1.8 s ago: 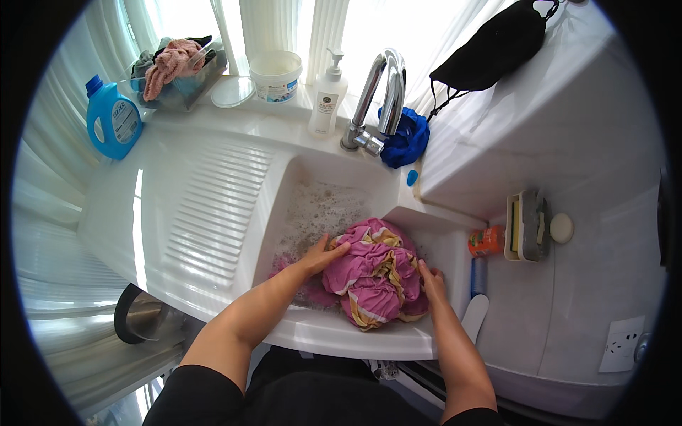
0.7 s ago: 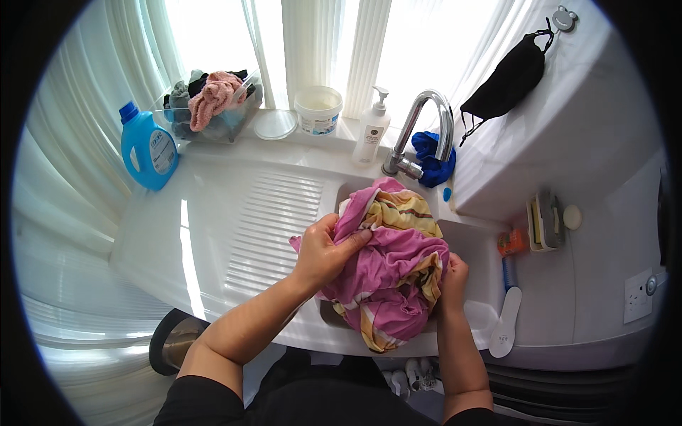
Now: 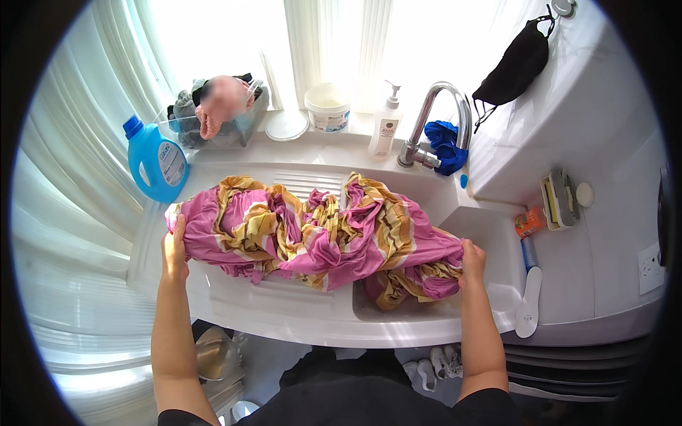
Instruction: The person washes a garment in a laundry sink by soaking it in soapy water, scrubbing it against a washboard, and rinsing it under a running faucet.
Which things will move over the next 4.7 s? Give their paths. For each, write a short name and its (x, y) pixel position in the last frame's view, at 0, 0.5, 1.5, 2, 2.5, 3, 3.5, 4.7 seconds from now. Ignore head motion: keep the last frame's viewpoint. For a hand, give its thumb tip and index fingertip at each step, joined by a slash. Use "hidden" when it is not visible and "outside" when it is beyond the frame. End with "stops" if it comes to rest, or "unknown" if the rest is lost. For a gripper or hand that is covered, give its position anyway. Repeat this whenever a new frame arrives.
pink and yellow striped cloth: (325, 236) (320, 238) (334, 246) (288, 228) (318, 250) (317, 250) (310, 262) (312, 243)
left hand: (179, 213)/(188, 213) (242, 202)/(228, 203) (295, 218)/(279, 202) (217, 190)/(221, 150) (302, 286)/(290, 247) (310, 202)/(307, 212) (286, 283)/(285, 232) (306, 231)/(293, 239)
right hand: (460, 240)/(456, 244) (357, 215)/(367, 206) (368, 224)/(372, 222) (324, 200)/(318, 183) (303, 299)/(303, 250) (308, 221)/(314, 197) (307, 311)/(300, 243) (307, 259)/(307, 234)

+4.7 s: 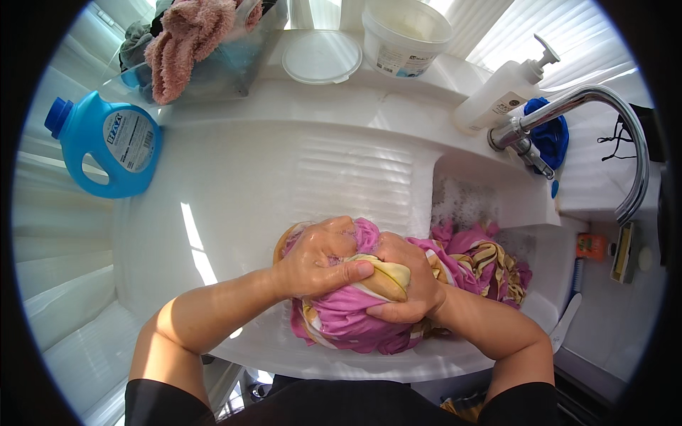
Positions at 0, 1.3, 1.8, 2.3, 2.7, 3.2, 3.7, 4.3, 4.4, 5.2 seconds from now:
pink and yellow striped cloth: (378, 285) (386, 301) (402, 304) (431, 301) (422, 310) (437, 311) (388, 301) (410, 302) (415, 305) (421, 355)
left hand: (371, 272)/(342, 268) (345, 289)/(343, 255) (311, 122)/(255, 120) (334, 140)/(330, 136) (401, 211)/(405, 177) (366, 347)/(371, 252) (360, 367)/(340, 310) (349, 302)/(328, 257) (348, 315)/(327, 260) (254, 373)/(223, 385)
right hand: (369, 310)/(368, 268) (372, 336)/(375, 287) (369, 332)/(374, 280) (364, 331)/(374, 278) (367, 333)/(374, 278) (357, 352)/(369, 298) (359, 361)/(362, 305) (448, 289)/(481, 212) (465, 289)/(509, 215) (541, 282)/(549, 271)

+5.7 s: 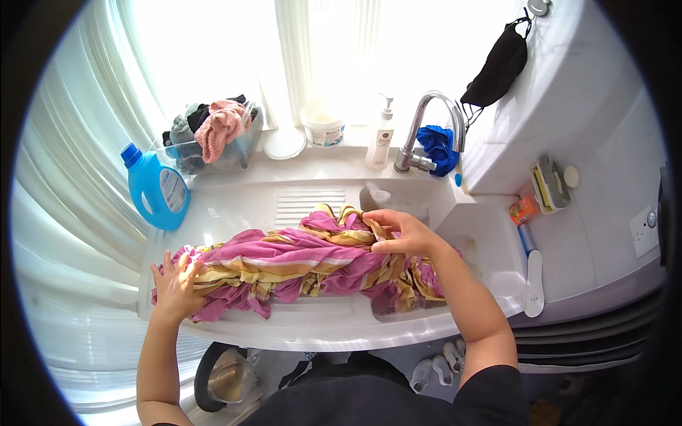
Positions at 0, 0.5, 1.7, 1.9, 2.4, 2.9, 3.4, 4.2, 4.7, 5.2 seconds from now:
pink and yellow striped cloth: (309, 266) (312, 260) (300, 248) (298, 268) (295, 271) (297, 265) (325, 270) (323, 268) (324, 239) (270, 253)
left hand: (198, 301)/(194, 265) (316, 221)/(306, 208) (312, 213)/(297, 192) (313, 246)/(303, 224) (332, 301)/(317, 260) (321, 240)/(308, 246) (311, 253)/(287, 252) (366, 279)/(347, 220) (296, 257)/(289, 219) (251, 244)/(236, 209)
right hand: (372, 250)/(365, 217) (364, 217)/(378, 232) (314, 219)/(317, 198) (330, 274)/(323, 226) (324, 306)/(325, 258) (320, 255)/(324, 237) (419, 250)/(428, 231) (403, 258)/(413, 247) (412, 215)/(438, 179) (309, 258)/(323, 230)

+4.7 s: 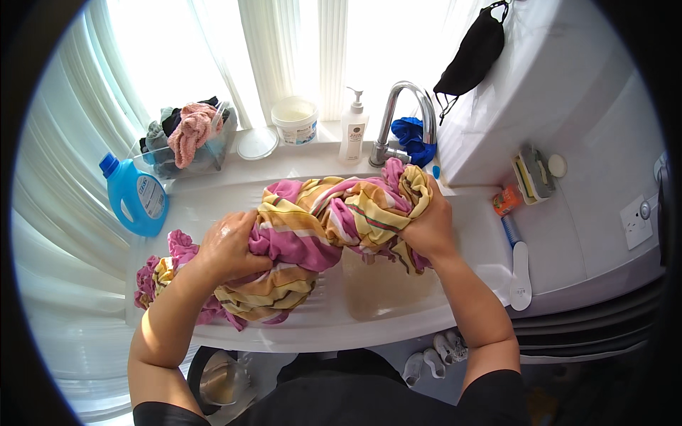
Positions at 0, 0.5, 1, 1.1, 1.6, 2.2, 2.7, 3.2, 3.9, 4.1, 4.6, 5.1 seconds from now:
pink and yellow striped cloth: (290, 240) (244, 255) (250, 255) (252, 253) (249, 250) (253, 247) (246, 248) (248, 251) (240, 263) (235, 271) (235, 260) (228, 262)
left hand: (265, 259)/(256, 221) (224, 247)/(207, 213) (297, 216)/(266, 206) (296, 218)/(266, 210) (330, 229)/(320, 207) (329, 224)/(318, 203) (328, 226)/(317, 203) (327, 217)/(312, 192) (260, 317)/(259, 300) (282, 325)/(266, 315) (281, 247)/(272, 252) (294, 250)/(283, 230)
right hand: (380, 212)/(407, 173) (282, 259)/(296, 229) (354, 233)/(342, 236) (357, 219)/(348, 217) (370, 230)/(374, 218) (378, 252)/(374, 248) (378, 254)/(375, 246) (388, 250)/(392, 229) (332, 319)/(325, 264) (303, 323)/(291, 293) (286, 276)/(287, 244) (291, 268)/(290, 225)

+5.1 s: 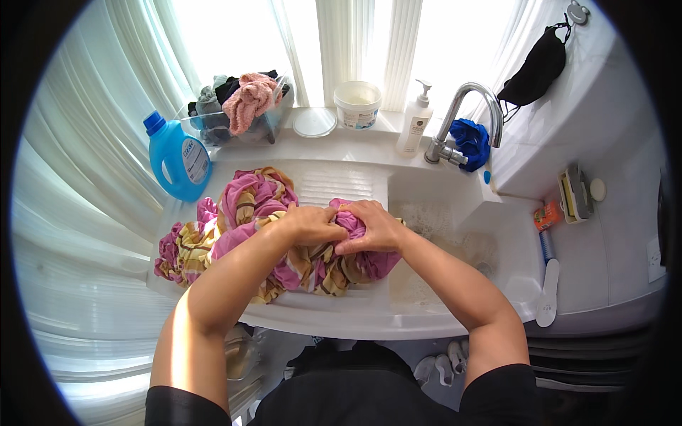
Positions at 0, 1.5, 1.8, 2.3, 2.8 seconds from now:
left hand: (344, 236)/(333, 215) (357, 217)/(344, 214) (351, 351)/(343, 292) (357, 268)/(338, 258) (359, 237)/(335, 246)
right hand: (340, 253)/(342, 210) (361, 212)/(359, 218) (345, 343)/(356, 292) (352, 282)/(350, 246) (362, 246)/(350, 233)

